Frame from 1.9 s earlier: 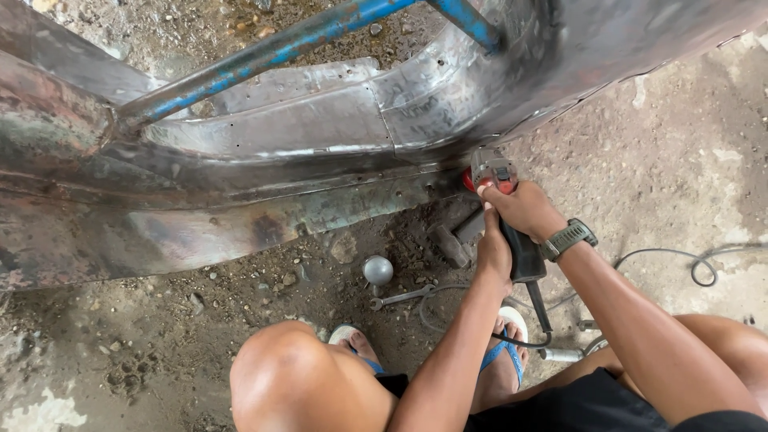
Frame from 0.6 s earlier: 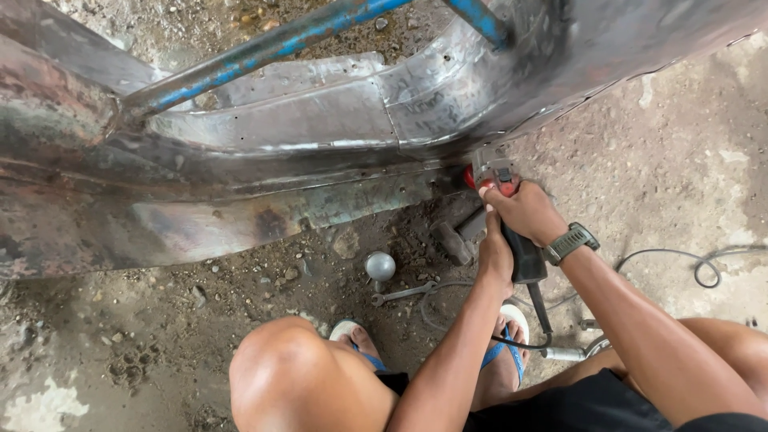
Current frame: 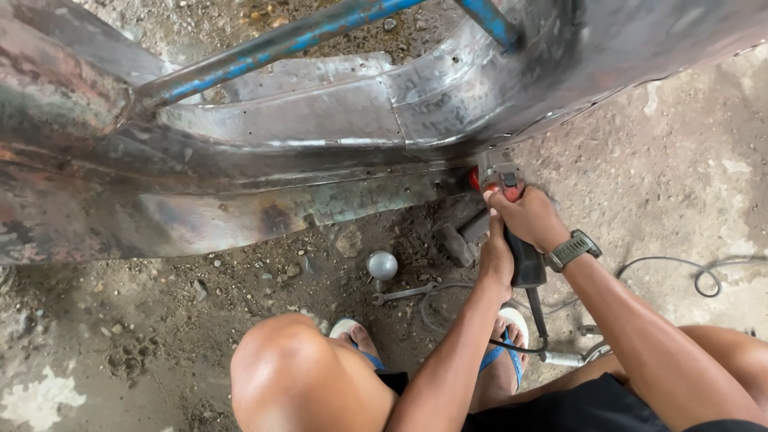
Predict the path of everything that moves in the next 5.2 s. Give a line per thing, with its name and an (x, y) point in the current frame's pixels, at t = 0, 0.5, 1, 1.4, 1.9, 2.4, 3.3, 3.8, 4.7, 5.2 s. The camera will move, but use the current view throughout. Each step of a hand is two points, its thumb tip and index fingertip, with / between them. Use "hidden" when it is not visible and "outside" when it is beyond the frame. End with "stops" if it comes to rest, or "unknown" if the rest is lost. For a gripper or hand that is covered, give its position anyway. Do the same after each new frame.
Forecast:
red and black angle grinder: (510, 217) (510, 219) (512, 225) (577, 241) (552, 240) (525, 221) (520, 204) (517, 202) (511, 205) (507, 205)
left hand: (499, 203)/(530, 239) (496, 207)/(531, 242) (505, 203)/(543, 246) (566, 228)/(585, 279) (542, 228)/(563, 278) (517, 194)/(549, 240) (513, 176)/(544, 216) (507, 176)/(535, 217) (498, 181)/(530, 218) (491, 184)/(523, 221)
right hand: (483, 202)/(502, 218) (479, 207)/(502, 220) (484, 211)/(497, 230) (562, 210)/(566, 237) (540, 215)/(544, 238) (507, 197)/(516, 216) (494, 183)/(515, 205) (489, 179)/(512, 201) (482, 182)/(505, 201) (477, 184)/(501, 203)

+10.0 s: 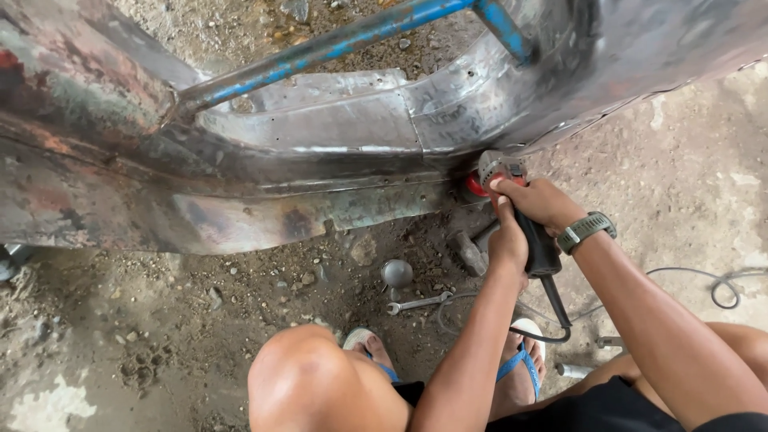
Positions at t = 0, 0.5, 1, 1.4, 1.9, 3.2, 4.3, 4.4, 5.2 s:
red and black angle grinder: (521, 211) (524, 211) (586, 234) (579, 228) (549, 220) (542, 211) (538, 209) stops
left hand: (505, 192)/(536, 231) (515, 191)/(542, 231) (579, 212)/(589, 259) (576, 204)/(591, 254) (538, 196)/(565, 239) (528, 188)/(557, 227) (524, 187)/(553, 223) stops
right hand: (487, 192)/(510, 211) (494, 189)/(513, 210) (570, 209)/(578, 236) (565, 204)/(568, 228) (525, 198)/(534, 218) (516, 190)/(531, 210) (510, 188)/(527, 207) stops

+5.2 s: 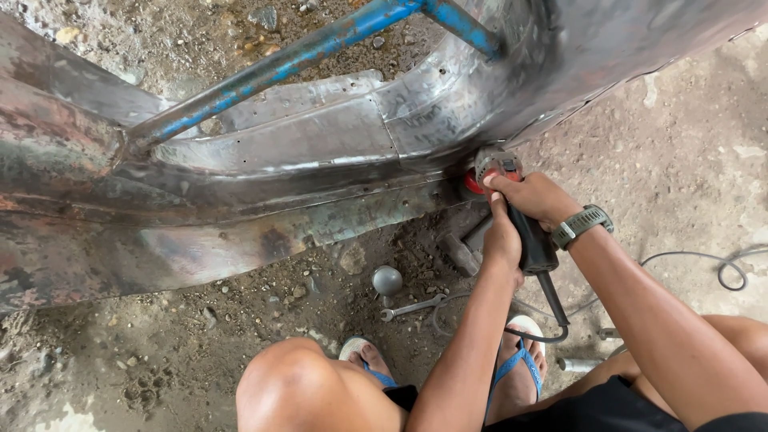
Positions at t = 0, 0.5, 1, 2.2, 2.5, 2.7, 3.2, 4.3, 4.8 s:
red and black angle grinder: (517, 209) (515, 209) (509, 211) (505, 211) (506, 212) (506, 211) (512, 213) (558, 223) (538, 218)
left hand: (500, 187)/(532, 221) (497, 187)/(530, 221) (492, 187)/(524, 220) (486, 191)/(520, 224) (488, 191)/(522, 225) (489, 189)/(523, 222) (497, 187)/(531, 220) (543, 201)/(575, 245) (522, 196)/(557, 237)
right hand: (489, 186)/(508, 204) (484, 186)/(508, 203) (478, 187)/(503, 202) (476, 186)/(498, 203) (475, 190)/(499, 204) (474, 188)/(498, 203) (479, 190)/(503, 204) (535, 201)/(545, 219) (511, 198)/(523, 215)

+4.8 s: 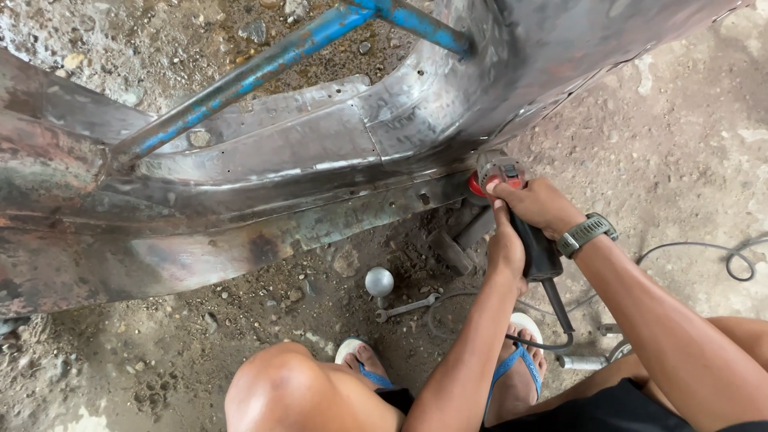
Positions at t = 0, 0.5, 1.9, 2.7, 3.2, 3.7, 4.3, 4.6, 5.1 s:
red and black angle grinder: (521, 214) (519, 213) (512, 210) (511, 215) (510, 216) (505, 216) (501, 215) (502, 215) (507, 214)
left hand: (501, 191)/(539, 231) (498, 194)/(534, 232) (493, 191)/(530, 227) (492, 201)/(529, 233) (489, 201)/(526, 229) (486, 199)/(522, 229) (479, 197)/(513, 230) (482, 200)/(518, 230) (486, 201)/(523, 226)
right hand: (495, 195)/(510, 211) (495, 195)/(510, 211) (489, 191)/(506, 208) (485, 199)/(503, 214) (483, 199)/(502, 211) stops

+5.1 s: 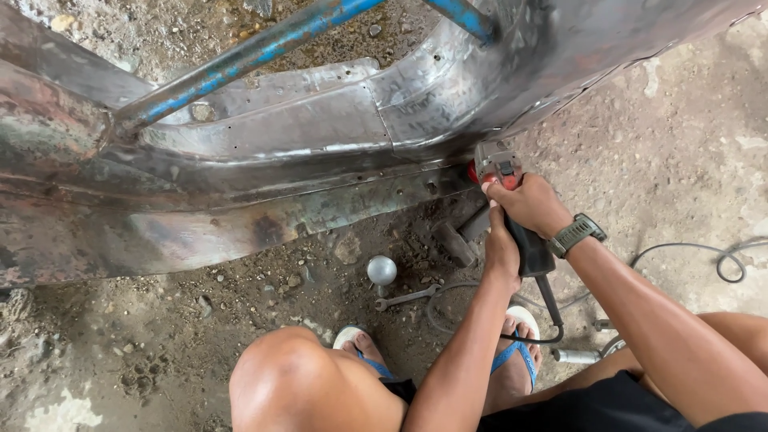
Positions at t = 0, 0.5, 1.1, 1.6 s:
red and black angle grinder: (516, 208) (510, 209) (530, 225) (558, 239)
left hand: (498, 193)/(533, 220) (495, 197)/(532, 221) (528, 217)/(563, 255) (539, 228)/(567, 263)
right hand: (488, 190)/(505, 201) (484, 191)/(504, 201) (516, 189)/(512, 214) (531, 215)/(543, 237)

